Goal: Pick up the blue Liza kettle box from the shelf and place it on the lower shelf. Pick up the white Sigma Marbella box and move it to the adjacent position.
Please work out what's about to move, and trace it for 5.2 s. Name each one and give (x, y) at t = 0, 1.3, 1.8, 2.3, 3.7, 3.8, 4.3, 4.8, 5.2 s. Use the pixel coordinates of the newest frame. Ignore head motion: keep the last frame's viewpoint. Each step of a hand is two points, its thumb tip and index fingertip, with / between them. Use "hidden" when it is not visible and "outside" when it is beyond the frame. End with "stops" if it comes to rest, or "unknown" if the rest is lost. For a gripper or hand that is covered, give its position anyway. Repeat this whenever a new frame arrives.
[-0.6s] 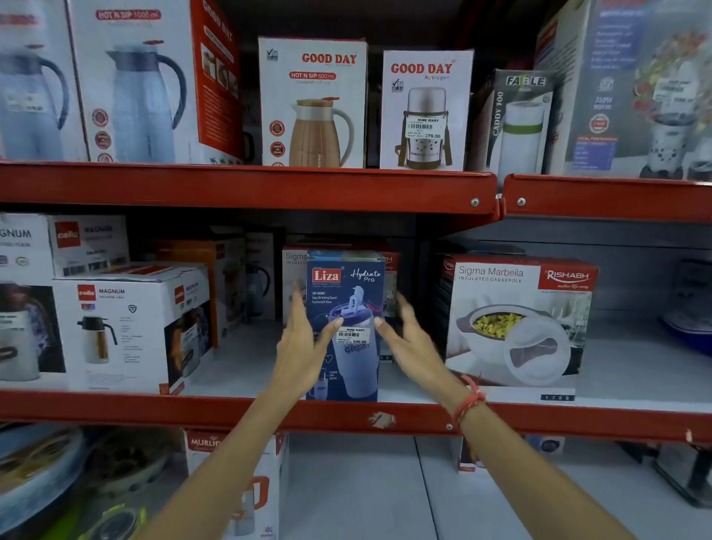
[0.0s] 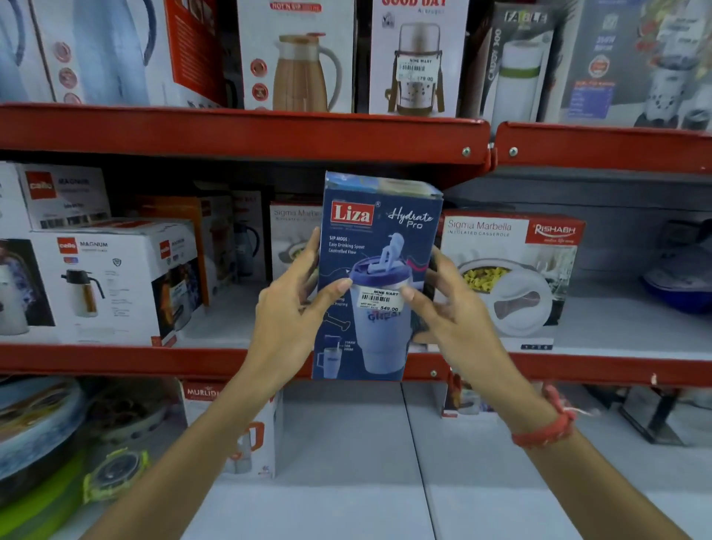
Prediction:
blue Liza Hydrate Pro box: (373, 281) (395, 498) (397, 469) stops
white Sigma Marbella casserole box: (506, 281) (506, 281) (506, 281) (506, 281) (383, 291) (366, 278) (333, 279) stops
left hand: (348, 281)/(326, 227) (368, 508)/(361, 469) (367, 447)/(356, 419) (438, 297)/(413, 275) (292, 315)/(308, 292) (285, 296)/(295, 277) (275, 292)/(277, 278) (272, 297)/(272, 277) (267, 306)/(251, 282)
right hand: (403, 289)/(417, 236) (431, 510)/(432, 471) (449, 425)/(449, 392) (541, 294)/(583, 280) (480, 347)/(492, 286) (448, 329)/(462, 274) (394, 320)/(406, 277) (392, 319)/(401, 279) (405, 322)/(417, 292)

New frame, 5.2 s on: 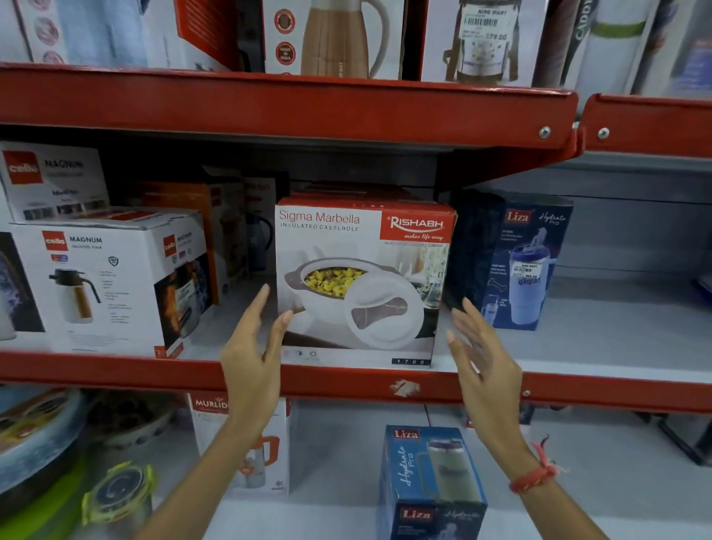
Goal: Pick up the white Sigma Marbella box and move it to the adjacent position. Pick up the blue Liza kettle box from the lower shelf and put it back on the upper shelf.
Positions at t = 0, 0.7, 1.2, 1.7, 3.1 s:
blue Liza Hydrate Pro box: (432, 495) (454, 527) (527, 402) (571, 395) (566, 295)
left hand: (289, 316)/(270, 286) (417, 521)/(429, 493) (476, 406)/(469, 324) (492, 384)/(478, 283) (546, 291)/(530, 246)
right hand: (450, 338)/(465, 302) outside/(474, 501) (597, 410)/(581, 337) (679, 407)/(676, 320) (602, 288)/(603, 259)

